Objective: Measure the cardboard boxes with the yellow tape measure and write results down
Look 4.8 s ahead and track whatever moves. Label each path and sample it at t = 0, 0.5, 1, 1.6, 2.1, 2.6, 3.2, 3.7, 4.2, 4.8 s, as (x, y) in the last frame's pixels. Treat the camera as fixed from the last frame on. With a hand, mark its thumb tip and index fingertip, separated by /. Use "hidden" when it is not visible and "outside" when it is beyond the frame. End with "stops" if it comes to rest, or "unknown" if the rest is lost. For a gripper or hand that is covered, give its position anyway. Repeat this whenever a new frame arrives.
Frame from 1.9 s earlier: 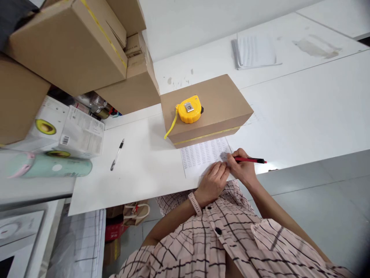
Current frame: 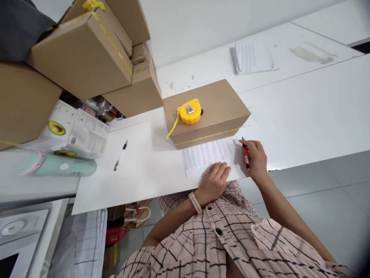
yellow tape measure: (190, 112) (190, 112) (208, 128) (156, 116) (154, 118) (158, 116) (158, 115) (219, 161) (221, 148) (191, 160)
red and black pen: (246, 154) (235, 150) stops
left hand: (230, 182)/(230, 168) (207, 130)/(196, 115) (209, 126)/(201, 112) (150, 110)/(147, 107) (147, 110)/(148, 112) (150, 107)/(152, 110) (151, 110)/(151, 109) (235, 172)/(224, 157) (234, 144)/(229, 142) (203, 170)/(189, 148)
right hand: (241, 151)/(239, 142) (247, 147)/(240, 137) (248, 135)/(238, 129) (253, 82)/(257, 83) (231, 94)/(234, 97) (232, 93)/(232, 102) (235, 92)/(235, 101) (201, 80)/(201, 89) (198, 85)/(200, 92) (254, 51)/(237, 66)

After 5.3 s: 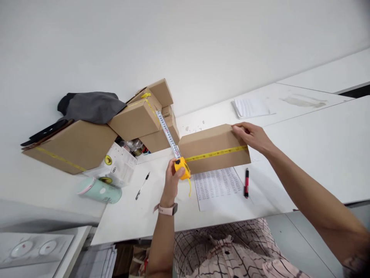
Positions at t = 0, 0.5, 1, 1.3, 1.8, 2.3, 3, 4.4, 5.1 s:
yellow tape measure: (182, 168) (218, 177) (231, 184) (235, 184) (231, 166) (230, 172) (220, 205) (201, 148) (200, 148)
red and black pen: (247, 182) (247, 182) (247, 182) (247, 182) (247, 182) (247, 182) (247, 182) (249, 176) (276, 191)
long cardboard box with yellow tape: (214, 148) (211, 140) (210, 141) (211, 141) (210, 142) (210, 143) (212, 152) (215, 150) (215, 150)
left hand: (185, 167)/(182, 160) (226, 180)/(217, 169) (240, 186)/(229, 177) (245, 187)/(233, 176) (241, 166)/(228, 157) (240, 174)/(227, 162) (230, 217)/(217, 193) (205, 151)/(202, 139) (253, 222)/(249, 200)
right hand: (232, 128)/(231, 129) (220, 115)/(219, 121) (213, 115)/(218, 124) (212, 118)/(217, 124) (212, 118)/(217, 123) (217, 113)/(219, 123) (233, 152)/(230, 151) (247, 182)/(245, 178) (273, 181)/(265, 184)

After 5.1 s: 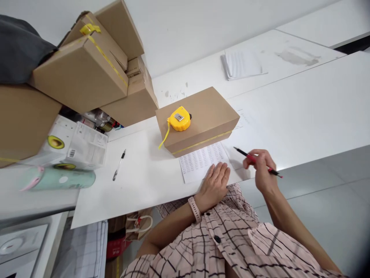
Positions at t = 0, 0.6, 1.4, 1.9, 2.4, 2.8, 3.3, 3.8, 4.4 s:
red and black pen: (257, 161) (244, 158) (245, 156) stops
right hand: (257, 152)/(248, 154) (227, 154)/(228, 154) (224, 155)/(231, 160) (224, 156)/(230, 160) (224, 156)/(231, 160) (225, 156)/(231, 160) stops

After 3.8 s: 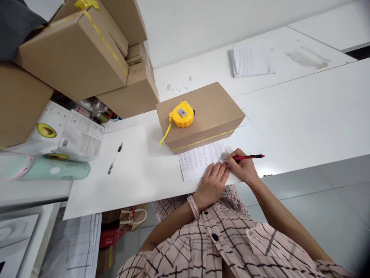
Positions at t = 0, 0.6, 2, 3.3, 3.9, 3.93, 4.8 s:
yellow tape measure: (183, 115) (183, 115) (183, 115) (184, 114) (202, 148) (201, 147) (148, 122)
right hand: (226, 156)/(232, 161) (228, 156)/(232, 160) (227, 155)/(234, 159) (248, 142)/(243, 136) (238, 134)/(222, 134) (237, 134)/(222, 134) (223, 96)/(223, 98)

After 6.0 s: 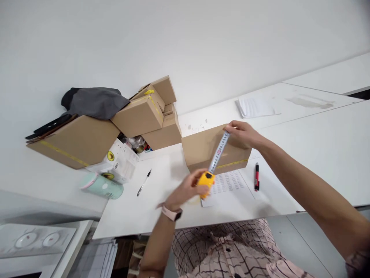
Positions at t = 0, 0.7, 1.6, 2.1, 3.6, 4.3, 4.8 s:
yellow tape measure: (206, 183) (228, 159) (242, 185) (194, 189) (233, 214) (239, 216) (238, 192)
left hand: (210, 186)/(209, 172) (229, 150)/(231, 155) (246, 177)/(241, 175) (204, 193)/(191, 177) (243, 222)/(231, 199) (250, 226)/(234, 195) (251, 198)/(237, 180)
right hand: (224, 127)/(227, 133) (213, 120)/(210, 127) (208, 127)/(207, 132) (249, 127)/(243, 128) (232, 131)/(220, 126) (229, 134)/(215, 130) (231, 137)/(216, 132)

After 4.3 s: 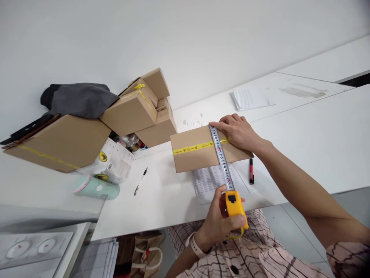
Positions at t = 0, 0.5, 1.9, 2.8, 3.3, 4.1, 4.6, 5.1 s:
yellow tape measure: (235, 208) (234, 186) (180, 179) (203, 194) (188, 140) (204, 131) (206, 135) (203, 131)
red and black pen: (251, 170) (251, 170) (251, 170) (251, 170) (252, 164) (243, 170) (241, 166) (246, 172)
left hand: (246, 220)/(230, 190) (246, 192)/(233, 174) (187, 181)/(175, 170) (210, 202)/(200, 175) (193, 147)/(189, 133) (203, 141)/(202, 127) (205, 141)/(202, 128) (204, 142)/(201, 130)
right hand: (223, 127)/(209, 124) (226, 131)/(211, 126) (233, 159)/(240, 143) (249, 170)/(244, 168) (250, 168)/(251, 163) (245, 179)/(249, 172) stops

